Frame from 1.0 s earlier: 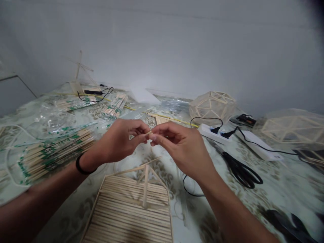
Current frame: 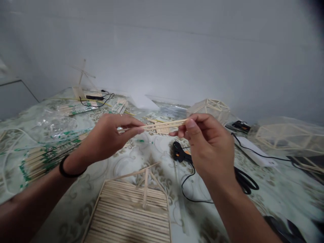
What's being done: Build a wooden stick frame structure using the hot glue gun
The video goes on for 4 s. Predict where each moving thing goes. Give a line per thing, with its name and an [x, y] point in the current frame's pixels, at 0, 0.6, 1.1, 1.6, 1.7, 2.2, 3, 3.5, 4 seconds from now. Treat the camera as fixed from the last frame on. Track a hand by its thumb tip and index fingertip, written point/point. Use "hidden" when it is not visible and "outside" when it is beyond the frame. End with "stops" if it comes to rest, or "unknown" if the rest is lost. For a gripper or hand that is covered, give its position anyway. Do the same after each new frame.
pair of thin wooden sticks: [163, 125] [159, 118] [149, 124] [148, 127] [147, 127] [146, 127] [167, 153] [158, 171] [153, 167]
left hand: [144, 129]/[144, 130] [129, 118]/[127, 126] [129, 119]/[124, 128] [134, 124]/[129, 131] [133, 123]/[128, 131] [131, 124]/[126, 132] [130, 169]/[128, 178] [131, 190]/[120, 198] [131, 182]/[115, 195]
right hand: [185, 118]/[185, 123] [199, 114]/[195, 120] [190, 126]/[191, 130] [192, 127]/[195, 136] [192, 128]/[195, 136] [190, 129]/[193, 139] [211, 131]/[212, 134] [180, 156]/[186, 154] [171, 156]/[169, 150]

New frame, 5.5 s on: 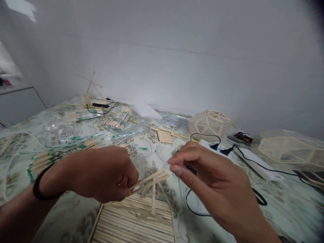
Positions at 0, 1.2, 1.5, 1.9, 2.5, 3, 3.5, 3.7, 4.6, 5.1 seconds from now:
pair of thin wooden sticks: [149, 181] [142, 184] [142, 185] [142, 187] [142, 186] [144, 186] [147, 189] [147, 187] [153, 187] [154, 187]
left hand: [124, 187]/[115, 194] [118, 191]/[110, 195] [121, 194]/[115, 205] [124, 193]/[117, 203] [123, 193]/[112, 198] [126, 194]/[114, 199] [141, 189]/[143, 200] [137, 183]/[144, 194] [148, 191]/[144, 199] [129, 193]/[130, 196]
right hand: [170, 163]/[170, 168] [162, 169]/[160, 179] [159, 171]/[159, 183] [158, 172]/[158, 182] [157, 172]/[157, 181] [152, 180]/[153, 188] [152, 189]/[151, 196] [152, 189]/[152, 195] [156, 188]/[163, 196] [158, 177]/[159, 193]

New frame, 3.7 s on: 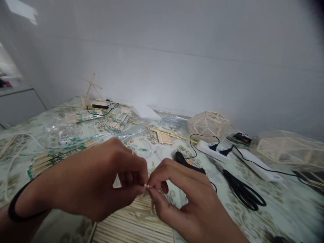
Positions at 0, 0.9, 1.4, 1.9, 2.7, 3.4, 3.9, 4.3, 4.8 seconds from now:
pair of thin wooden sticks: [146, 187] [152, 187] [153, 187] [153, 190] [157, 193] [158, 190] [162, 187] [162, 180] [172, 176]
left hand: [136, 184]/[143, 194] [147, 192]/[143, 199] [129, 193]/[130, 196] [136, 192]/[144, 199] [136, 193]/[145, 205] [156, 183]/[159, 189] [164, 179]/[163, 182] [164, 164]/[168, 170] [180, 150]/[181, 157]
right hand: [151, 189]/[151, 195] [155, 188]/[162, 196] [157, 177]/[158, 193] [155, 199]/[159, 217] [167, 202]/[171, 217] [162, 188]/[162, 198] [166, 180]/[169, 187] [166, 166]/[168, 164] [179, 156]/[187, 150]

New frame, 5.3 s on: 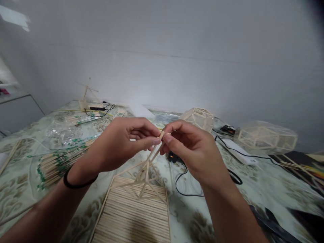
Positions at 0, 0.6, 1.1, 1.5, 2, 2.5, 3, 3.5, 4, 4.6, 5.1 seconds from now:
pair of thin wooden sticks: [152, 157] [154, 156] [156, 156] [154, 157] [155, 160] [152, 159] [155, 154] [157, 155] [153, 159] [154, 164] [150, 164]
left hand: [160, 141]/[162, 141] [163, 144]/[168, 136] [165, 145]/[169, 138] [165, 144]/[164, 140] [162, 142]/[166, 137] [163, 143]/[163, 136] [159, 141]/[160, 133] [160, 143]/[165, 140] [161, 147]/[163, 141] [164, 151]/[167, 146] [162, 143]/[159, 145]
right hand: [156, 135]/[164, 137] [157, 144]/[162, 143] [161, 145]/[165, 145] [162, 142]/[162, 144] [163, 142]/[161, 142] [163, 139]/[164, 138] [161, 133]/[160, 137] [165, 132]/[165, 139] [166, 129]/[165, 139] [171, 129]/[168, 143] [165, 134]/[161, 131]

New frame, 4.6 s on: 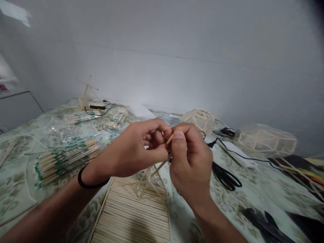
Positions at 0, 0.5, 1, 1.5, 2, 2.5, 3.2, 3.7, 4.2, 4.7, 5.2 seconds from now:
pair of thin wooden sticks: [157, 166] [153, 165] [154, 164] [157, 176] [158, 156] [157, 157] [161, 155] [169, 150] [169, 147] [173, 143] [174, 142]
black hot glue gun: [174, 157] [174, 157] [174, 157] [174, 157] [174, 157] [177, 158] [217, 131] [224, 141] [227, 152] [230, 163] [230, 165]
left hand: [167, 153]/[172, 147] [165, 144]/[163, 146] [166, 143]/[165, 147] [168, 148]/[171, 156] [167, 143]/[167, 146] [166, 141]/[165, 145] [171, 140]/[168, 144] [181, 155]/[176, 156] [178, 148]/[172, 148] [179, 150]/[175, 153] [178, 150]/[173, 154]
right hand: [176, 130]/[173, 145] [169, 135]/[165, 132] [175, 135]/[169, 141] [186, 132]/[181, 137] [165, 135]/[162, 137] [177, 161]/[178, 156] [195, 131]/[192, 137] [182, 139]/[179, 147] unknown

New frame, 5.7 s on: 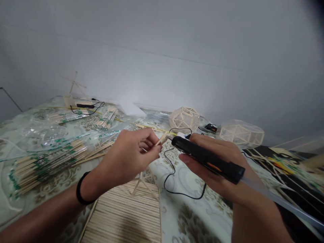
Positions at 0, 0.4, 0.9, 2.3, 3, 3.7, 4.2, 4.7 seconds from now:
black hot glue gun: [208, 159] [207, 158] [209, 156] [200, 154] [208, 135] [174, 160] stops
left hand: [164, 148]/[159, 152] [162, 149]/[159, 152] [163, 150]/[158, 153] [163, 149]/[158, 152] [163, 150]/[158, 153] [163, 148]/[163, 150] [165, 150]/[172, 153] [164, 151]/[171, 154]
right hand: [178, 154]/[197, 164] [178, 153]/[196, 164] [180, 151]/[199, 163] [173, 155]/[186, 162] [186, 136]/[189, 151] [167, 139]/[165, 144] [166, 141]/[166, 147] [166, 141]/[168, 147]

